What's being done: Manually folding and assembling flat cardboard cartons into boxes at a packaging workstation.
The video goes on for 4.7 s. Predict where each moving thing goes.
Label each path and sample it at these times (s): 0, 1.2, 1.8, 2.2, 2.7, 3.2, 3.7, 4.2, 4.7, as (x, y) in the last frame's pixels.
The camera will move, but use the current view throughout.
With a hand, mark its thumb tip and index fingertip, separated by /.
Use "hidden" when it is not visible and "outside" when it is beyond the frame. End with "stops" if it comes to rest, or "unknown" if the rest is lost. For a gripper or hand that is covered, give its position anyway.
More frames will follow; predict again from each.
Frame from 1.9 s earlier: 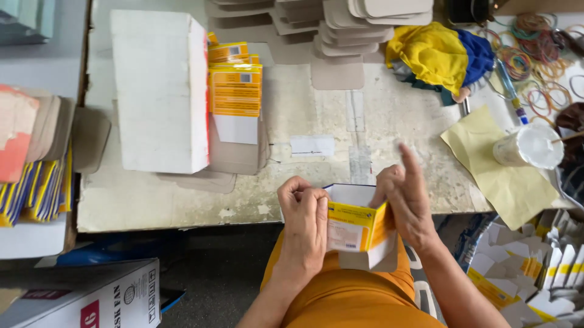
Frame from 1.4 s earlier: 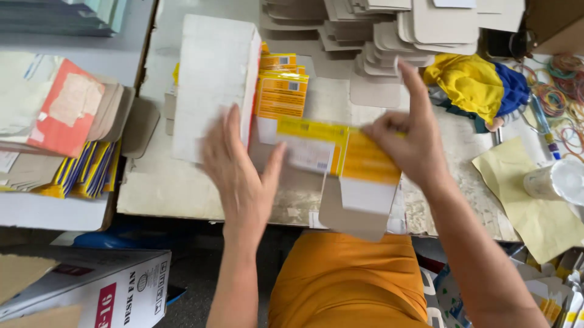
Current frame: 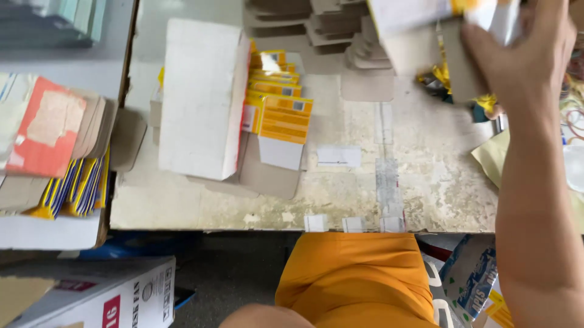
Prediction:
yellow and white carton: (443, 23) (379, 217) (380, 210) (380, 212) (372, 222) (376, 218) (377, 219) (374, 214) (376, 228)
right hand: (479, 38)/outside (420, 182)/(433, 153) (407, 198)/(439, 149) (498, 186)/(516, 159) outside/(568, 181) (442, 184)/(420, 174) (403, 188)/(379, 174) (383, 202)/(401, 161) (406, 208)/(428, 182)

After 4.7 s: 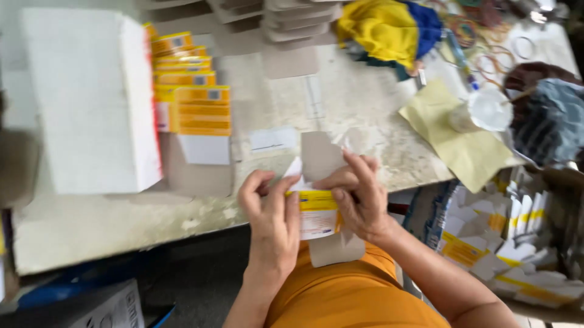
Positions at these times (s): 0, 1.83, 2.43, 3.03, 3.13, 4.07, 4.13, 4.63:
yellow and white carton: (321, 208) (187, 99) stops
yellow and white carton: hidden outside (304, 154) (315, 192) (313, 192) (326, 192) (327, 193) (323, 190)
white box with red edge: (91, 102) (86, 84) (95, 99) stops
left hand: (293, 196)/(295, 179) (147, 118)/(66, 84) (268, 151)/(265, 123) (284, 183)/(276, 162) (284, 186)/(264, 155) (319, 199)/(289, 167) (319, 200)/(289, 167) (315, 195)/(284, 168)
right hand: (344, 182)/(355, 152) outside (353, 177)/(372, 118) (335, 172)/(356, 128) (337, 179)/(361, 132) (470, 125)/(463, 110) (416, 138)/(409, 125) (334, 155)/(304, 147)

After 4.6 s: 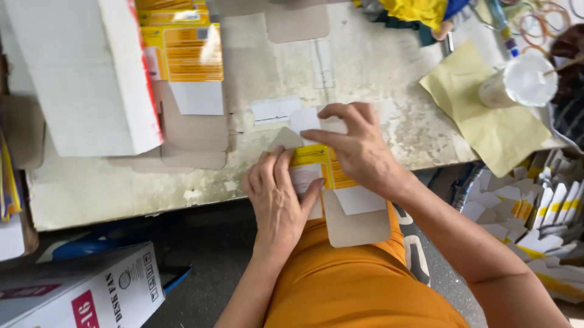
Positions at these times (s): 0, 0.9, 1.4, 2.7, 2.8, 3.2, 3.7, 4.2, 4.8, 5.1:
yellow and white carton: (330, 178) (318, 185) (326, 200) (180, 62) stops
yellow and white carton: hidden hidden hidden outside outside (335, 126) (345, 145) (330, 152) (329, 145) (336, 154)
left hand: (322, 183)/(290, 153) (295, 180)/(296, 163) (297, 182)/(290, 179) (192, 87)/(158, 57) (241, 83)/(215, 50) (303, 125)/(303, 98) (319, 128)/(318, 97) (311, 137)/(308, 140) (296, 137)/(275, 102) (309, 152)/(290, 122)
right hand: (343, 142)/(312, 132) (347, 163)/(350, 131) (359, 157)/(372, 118) outside unknown

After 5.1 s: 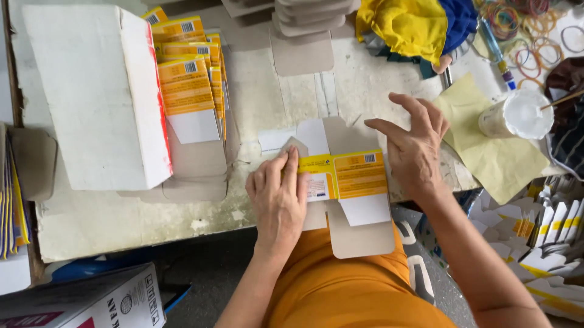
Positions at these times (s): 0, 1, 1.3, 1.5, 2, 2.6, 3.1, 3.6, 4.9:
yellow and white carton: (338, 182) (336, 192) (340, 201) (342, 199) (353, 216) (265, 103) (205, 89) stops
white box with red edge: (100, 98) (100, 98) (100, 98) (100, 98) (100, 98) (100, 98) (89, 86) (99, 99) (99, 99)
left hand: (310, 179)/(291, 151) (319, 194)/(294, 177) (314, 198)/(308, 176) (319, 197)/(320, 176) (314, 193)/(323, 194) (185, 116)/(67, 70) (157, 114)/(84, 70) (217, 126)/(186, 90) (310, 197)/(319, 161)
right hand: (389, 133)/(375, 121) (350, 164)/(337, 125) (358, 176)/(396, 128) (367, 173)/(379, 144) (396, 159)/(426, 118) (279, 79)/outside (215, 26)/outside unknown

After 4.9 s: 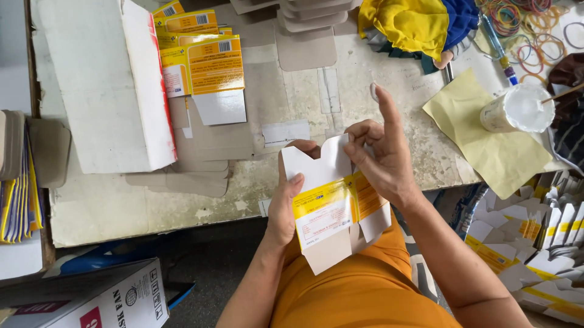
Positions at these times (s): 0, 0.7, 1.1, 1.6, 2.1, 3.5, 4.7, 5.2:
yellow and white carton: (333, 202) (340, 197) (338, 193) (332, 188) (334, 182) (343, 149) (347, 186) (338, 177)
left hand: (301, 180)/(312, 146) (317, 178)/(310, 127) (302, 169)/(312, 131) (276, 158)/(320, 142) (284, 150)/(315, 127) (336, 189)/(343, 161) (330, 180)/(333, 180) (306, 175)/(273, 131)
right hand: (348, 148)/(380, 90) (363, 141)/(380, 102) (360, 132)/(375, 101) (350, 121)/(364, 86) (354, 115)/(366, 83) (352, 94)/(354, 61) (383, 150)/(398, 116) (373, 157)/(404, 102)

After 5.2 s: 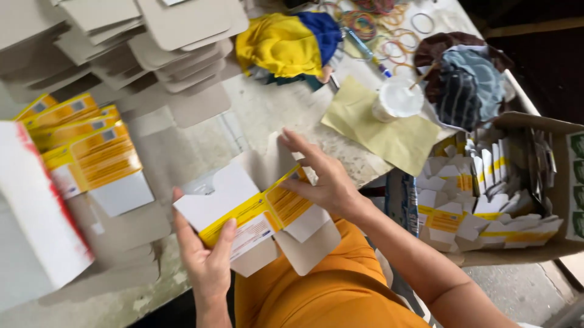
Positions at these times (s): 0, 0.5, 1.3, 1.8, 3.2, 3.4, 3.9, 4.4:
yellow and white carton: (260, 214) (267, 217) (279, 217) (278, 214) (252, 248) (248, 260) (148, 218) (93, 175)
white box with red edge: (35, 211) (35, 211) (35, 211) (35, 211) (35, 211) (35, 211) (35, 211) outside
left hand: (230, 223)/(182, 193) (231, 227)/(181, 198) (264, 227)/(235, 202) (267, 222)/(230, 208) (200, 256)/(201, 248) (197, 256)/(194, 251) (67, 241)/(7, 227) outside
right hand: (286, 183)/(289, 127) (291, 185)/(293, 122) (396, 113)/(381, 101) (316, 155)/(288, 152) (284, 175)/(295, 137) (263, 191)/(254, 147) (169, 168)/(138, 117) (66, 153)/(20, 98)

